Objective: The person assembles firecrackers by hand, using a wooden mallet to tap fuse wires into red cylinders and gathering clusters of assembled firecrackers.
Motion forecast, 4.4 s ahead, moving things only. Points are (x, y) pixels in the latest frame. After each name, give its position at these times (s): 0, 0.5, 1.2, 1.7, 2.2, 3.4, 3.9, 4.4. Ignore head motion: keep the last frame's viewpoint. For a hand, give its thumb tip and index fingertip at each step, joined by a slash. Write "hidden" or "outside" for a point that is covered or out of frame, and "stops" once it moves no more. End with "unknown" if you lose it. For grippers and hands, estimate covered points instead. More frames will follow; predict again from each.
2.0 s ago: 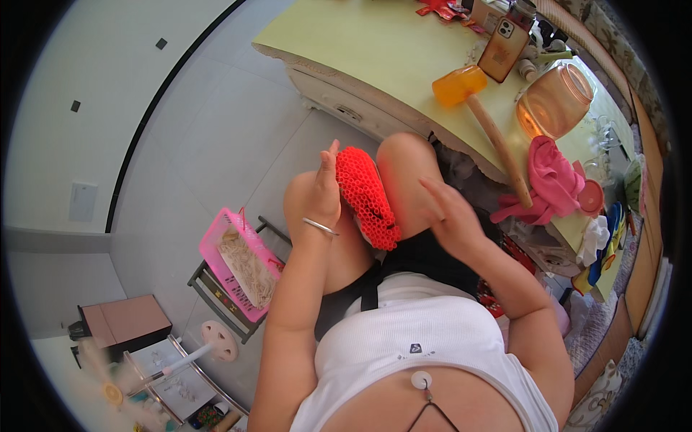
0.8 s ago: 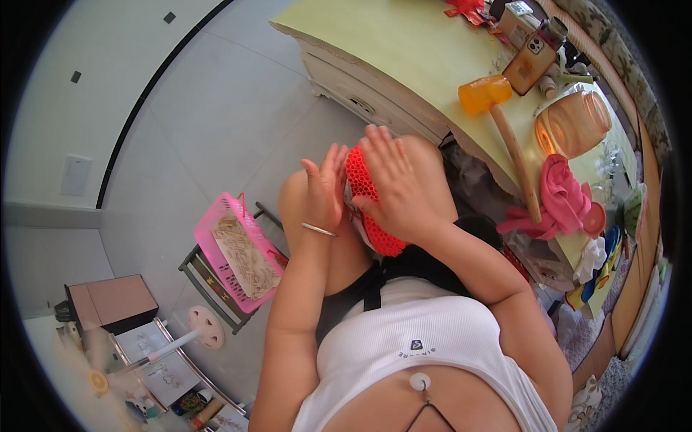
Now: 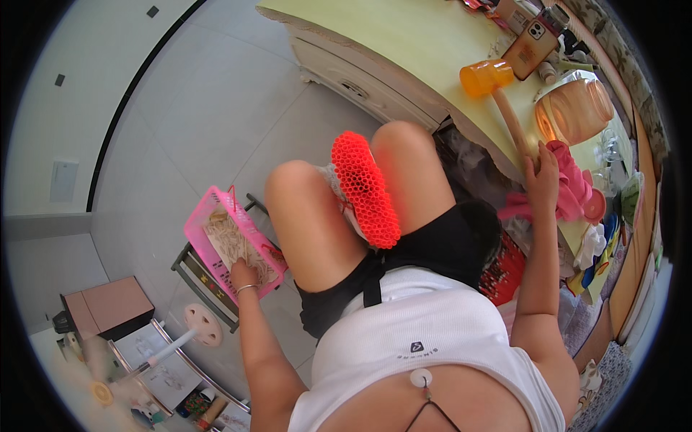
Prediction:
orange mallet with wooden handle: (502, 103) (501, 101) (531, 114) (423, 133) (433, 141) (412, 155) (380, 137) (387, 125)
left hand: (251, 267)/(245, 265) (246, 263)/(239, 261) (248, 250)/(244, 248) (251, 233)/(250, 238) (230, 226)/(232, 226) (344, 132)/(342, 111) (268, 155)/(257, 136) (248, 249)/(243, 248)
right hand: (527, 158)/(540, 140) (517, 152)/(523, 127) (499, 175)/(487, 163) (411, 182)/(399, 174) (422, 201)/(411, 188) (413, 195)/(411, 176) (391, 183)/(397, 167) (388, 172)/(401, 155)

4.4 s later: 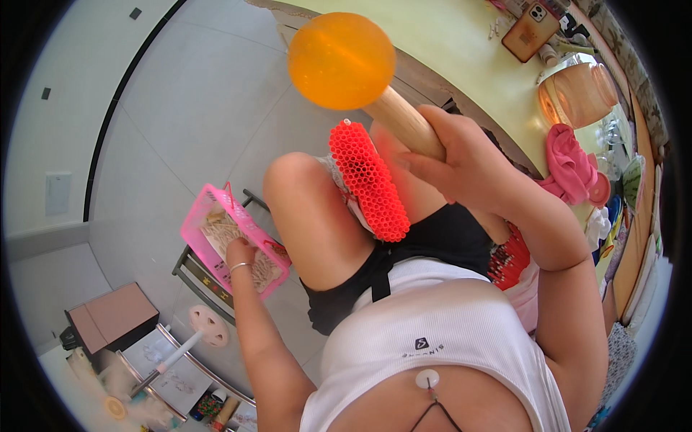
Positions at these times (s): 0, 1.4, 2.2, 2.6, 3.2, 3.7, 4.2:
orange mallet with wooden handle: (395, 111) (425, 129) (383, 106) (403, 117) (378, 112) (421, 132) (419, 139)
short pale fuse: hidden hidden hidden hidden (222, 215) (347, 124) (345, 121)
left hand: (250, 246)/(244, 245) (339, 119)/(338, 114) (241, 232)/(238, 233) (269, 262)/(265, 260) (227, 216)/(221, 213) (348, 125)/(346, 119) (345, 126)/(341, 122)
right hand: (399, 163)/(411, 143) (424, 167)/(434, 164) (391, 163)/(409, 153) (405, 162)/(407, 135) (394, 161)/(403, 142) (422, 173)/(428, 166) (418, 176)/(427, 172)

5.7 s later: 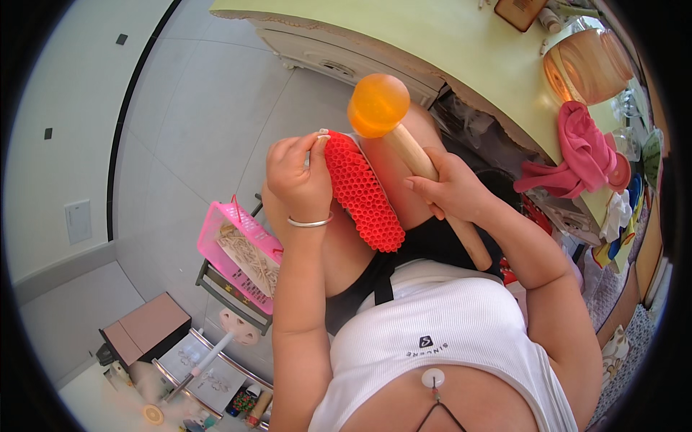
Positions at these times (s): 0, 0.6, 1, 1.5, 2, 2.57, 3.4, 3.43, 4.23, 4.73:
orange mallet with wooden handle: (405, 146) (404, 149) (402, 151) (402, 154) (399, 145) (394, 145) (365, 125) (363, 124) (442, 145) (431, 152)
left hand: (321, 137)/(319, 135) (323, 144)/(319, 142) (324, 137)/(320, 137) (326, 144)/(321, 144) (326, 139)/(323, 136) (324, 145)/(320, 139) (244, 238)/(242, 233) (245, 240)/(244, 235) (281, 246)/(275, 247) (279, 258)/(274, 258)
right hand: (406, 183)/(414, 175) (404, 185)/(407, 173) (401, 179)/(401, 166) (399, 183)/(400, 168) (402, 173)/(402, 153) (396, 185)/(399, 162) (388, 170)/(402, 151) (387, 173)/(400, 153) (439, 185)/(444, 178) (428, 185)/(434, 182)

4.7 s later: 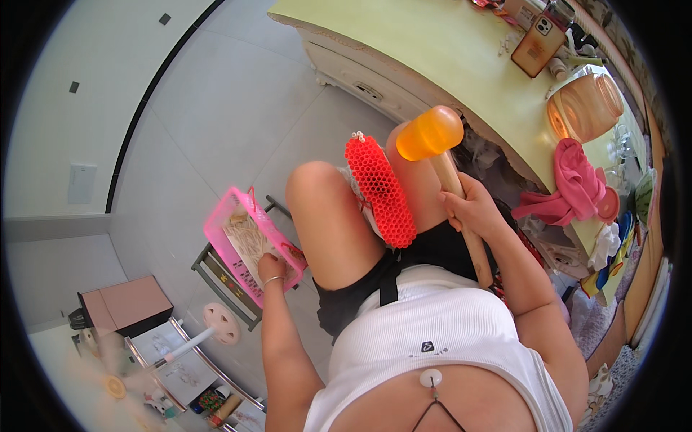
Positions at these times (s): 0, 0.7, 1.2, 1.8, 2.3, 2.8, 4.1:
orange mallet with wooden handle: (444, 167) (442, 171) (435, 173) (430, 177) (406, 166) (417, 161) (426, 172)
left hand: (280, 258)/(275, 258) (354, 153)/(353, 149) (358, 155)/(356, 150) (368, 156)/(365, 148) (268, 184)/(258, 174) (287, 261)/(279, 262) (366, 161)/(367, 155)
right hand: (439, 195)/(444, 194) (435, 196)/(439, 190) (430, 201)/(435, 196) (425, 206)/(429, 200) (414, 192)/(420, 171) (417, 183)/(426, 172) (422, 198)/(429, 194)

